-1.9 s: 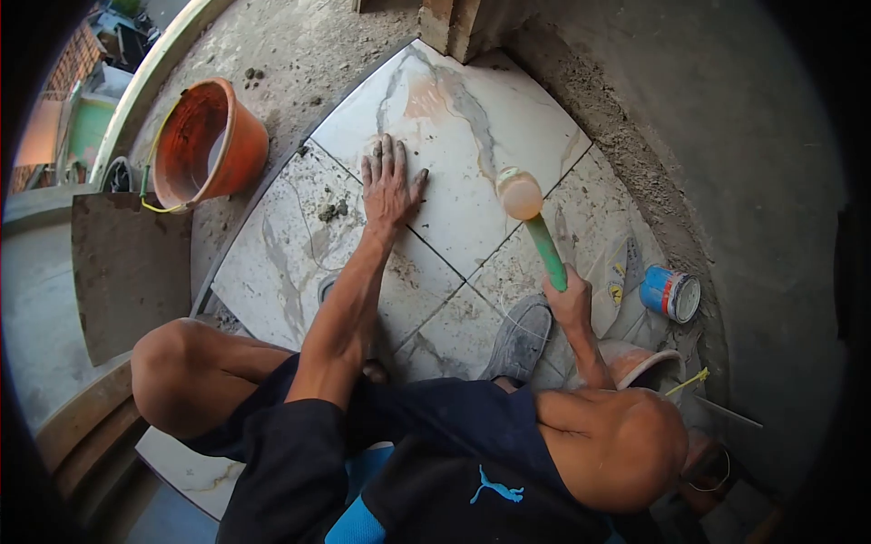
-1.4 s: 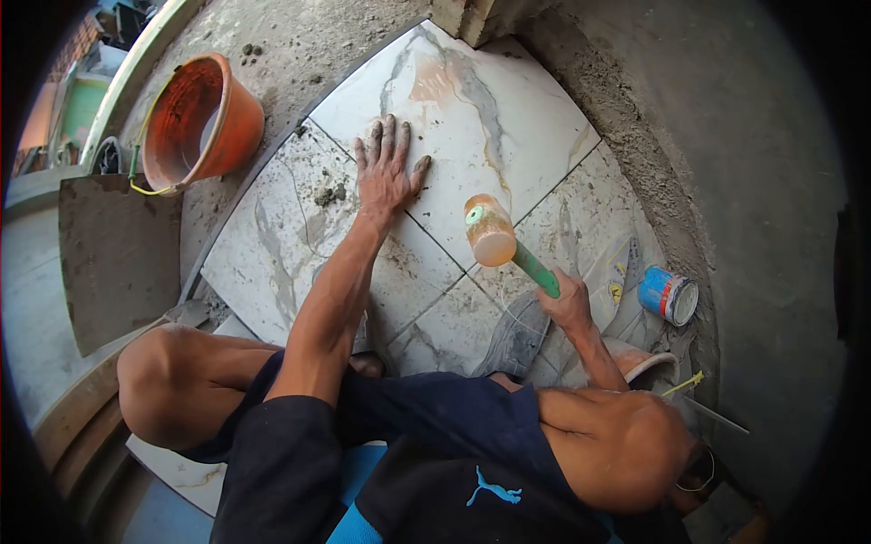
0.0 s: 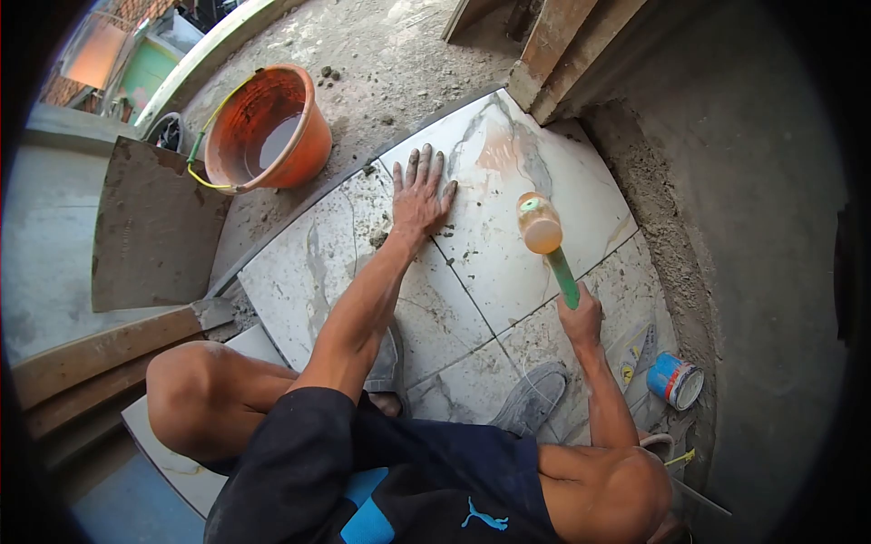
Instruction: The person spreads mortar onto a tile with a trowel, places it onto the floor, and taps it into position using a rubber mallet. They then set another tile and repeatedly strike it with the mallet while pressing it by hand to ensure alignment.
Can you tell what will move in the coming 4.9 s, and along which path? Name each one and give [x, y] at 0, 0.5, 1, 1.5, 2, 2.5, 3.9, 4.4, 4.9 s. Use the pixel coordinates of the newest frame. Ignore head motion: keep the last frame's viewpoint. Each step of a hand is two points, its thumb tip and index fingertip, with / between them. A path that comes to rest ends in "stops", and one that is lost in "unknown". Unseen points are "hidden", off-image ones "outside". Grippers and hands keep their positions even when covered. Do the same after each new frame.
rubber mallet with green handle: [551, 246] [502, 195] [523, 166] [520, 159] [515, 177] [513, 173] [557, 196] [526, 204] [533, 242]
right hand: [560, 291]/[568, 293] [522, 248]/[541, 246] [522, 229]/[537, 235] [524, 224]/[539, 230] [516, 243]/[530, 248] [515, 237]/[530, 244] [539, 260]/[544, 271] [531, 264]/[539, 273] [535, 294]/[544, 304]

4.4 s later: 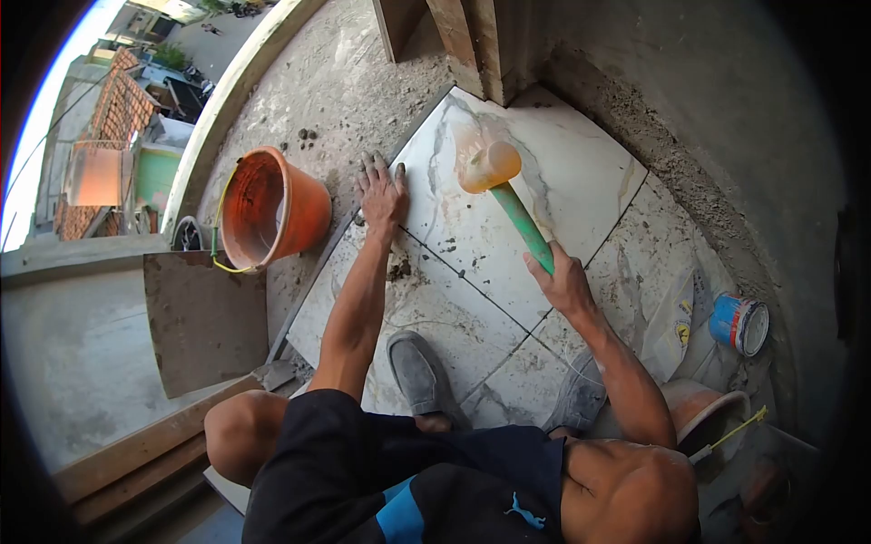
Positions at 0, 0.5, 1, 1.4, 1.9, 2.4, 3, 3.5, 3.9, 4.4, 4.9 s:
rubber mallet with green handle: [505, 194] [531, 229] [569, 128] [539, 148] [553, 143] [553, 131] [570, 120] [576, 139] [608, 167] [621, 185] [629, 195]
right hand: [528, 254]/[546, 259] [547, 282]/[563, 288] [570, 194]/[587, 202] [551, 190]/[570, 199] [562, 185]/[577, 194] [564, 170]/[580, 183] [577, 171]/[594, 183] [579, 183]/[595, 195] [605, 218]/[615, 233] [620, 232]/[629, 246] [628, 244]/[636, 257]

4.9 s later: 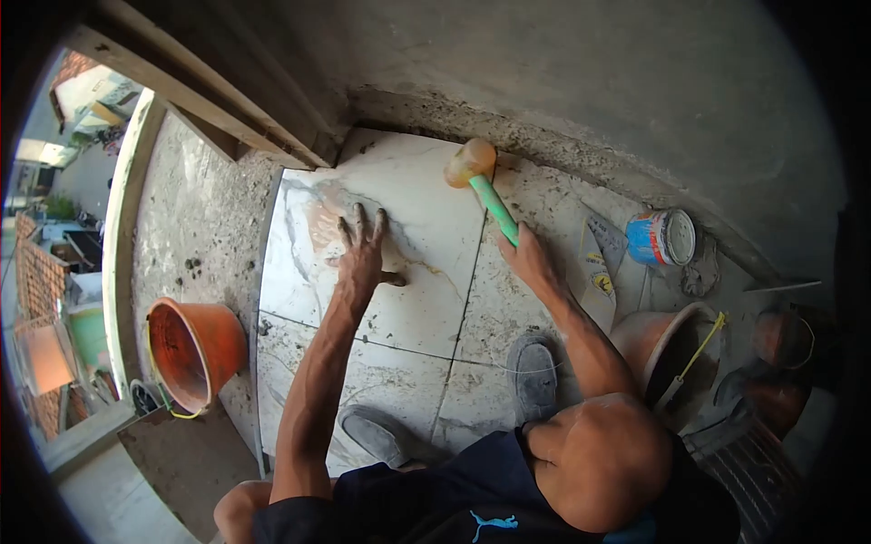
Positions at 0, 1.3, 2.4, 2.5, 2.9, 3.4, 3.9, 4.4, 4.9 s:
rubber mallet with green handle: [483, 189] [455, 245] [414, 284] [416, 284] [422, 266] [449, 241] [453, 285] [478, 293] [456, 303]
right hand: [502, 236]/[518, 241] [491, 287]/[502, 284] [462, 296]/[471, 290] [451, 304]/[459, 295] [457, 293]/[463, 284] [481, 274]/[491, 269] [496, 297]/[503, 290] [506, 306]/[509, 298] [505, 322]/[515, 313]

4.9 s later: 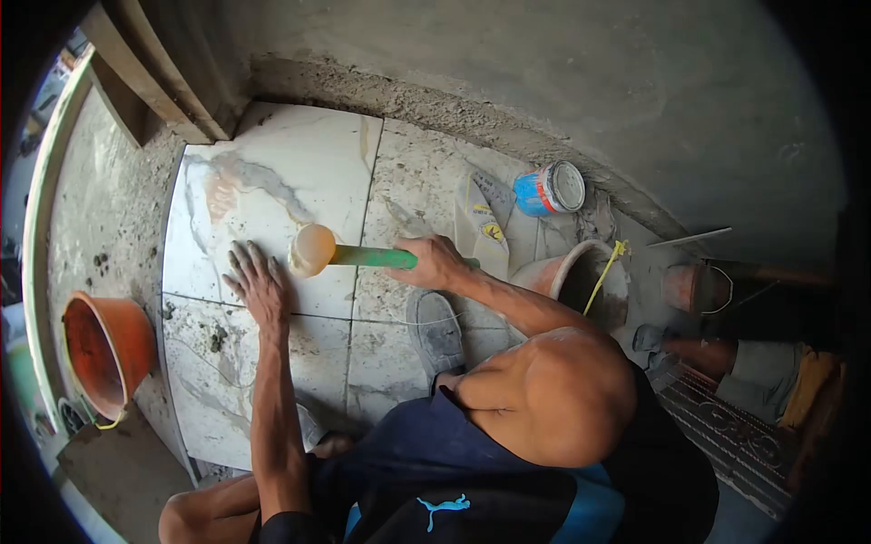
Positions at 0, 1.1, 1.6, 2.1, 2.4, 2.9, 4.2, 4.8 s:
rubber mallet with green handle: [347, 254] [367, 283] [364, 277] [364, 270] [359, 278] [373, 277] [364, 276] [363, 250]

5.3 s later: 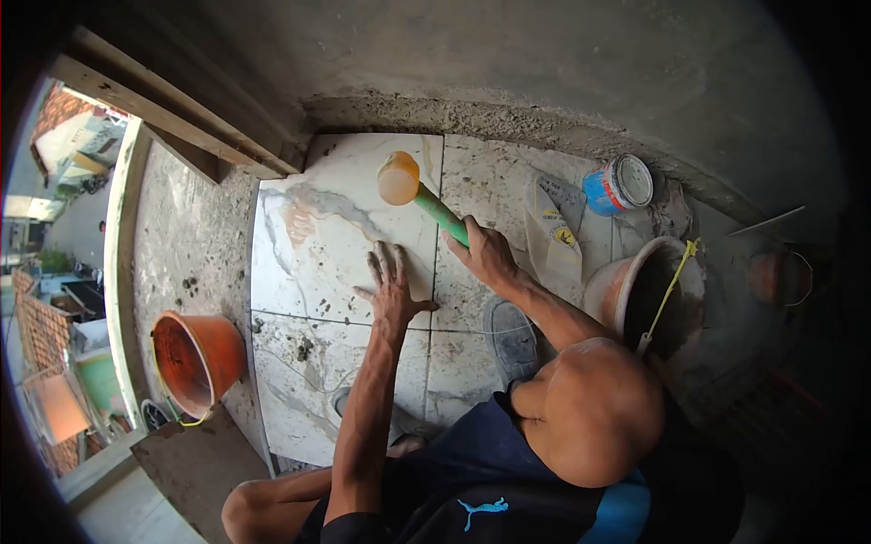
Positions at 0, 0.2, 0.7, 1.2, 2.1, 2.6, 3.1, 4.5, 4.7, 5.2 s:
rubber mallet with green handle: [422, 199] [414, 188] [413, 165] [402, 172] [349, 164] [333, 213] [369, 210] [378, 244] [370, 232] [366, 189]
left hand: [436, 308]/[398, 246] [435, 307]/[391, 243] [435, 305]/[392, 243] [416, 256]/[358, 212] [390, 241]/[356, 214] [261, 255]/[241, 260] [258, 257]/[237, 265] [249, 270]/[230, 279] [251, 268]/[230, 277] unknown
right hand: [446, 239]/[466, 233] [445, 229]/[464, 222] [445, 211]/[464, 207] [433, 201]/[450, 196] [391, 170]/[407, 156] [357, 240]/[377, 231] [384, 239]/[400, 239] [413, 267]/[421, 264] [400, 255]/[411, 252] [375, 221]/[397, 222]

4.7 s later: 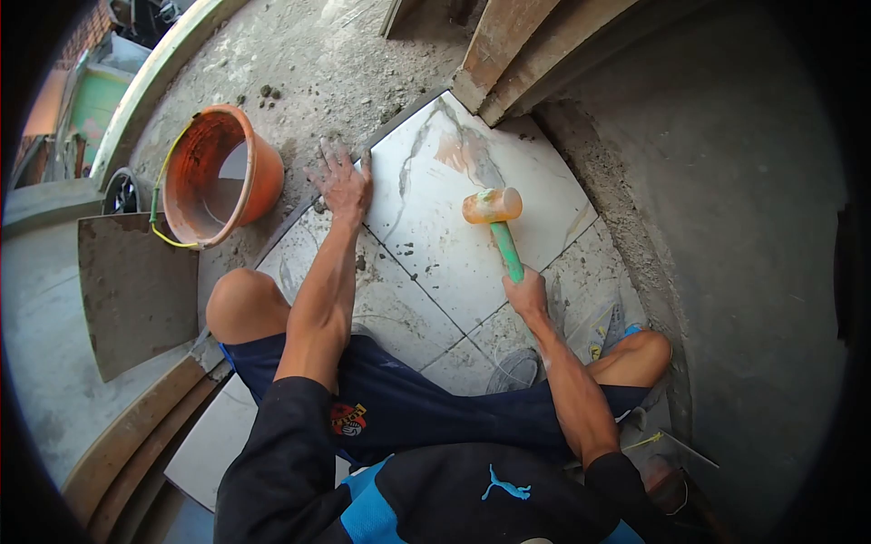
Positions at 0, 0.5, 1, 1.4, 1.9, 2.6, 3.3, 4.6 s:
rubber mallet with green handle: [499, 233] [534, 206] [541, 191] [539, 201] [542, 193] [541, 219] [549, 230] [560, 244]
right hand: [507, 274]/[513, 277] [522, 239]/[528, 250] [528, 226]/[531, 247] [528, 226]/[530, 244] [534, 228]/[536, 242] [527, 246]/[524, 261] [529, 256]/[526, 270] [538, 270]/[534, 279]

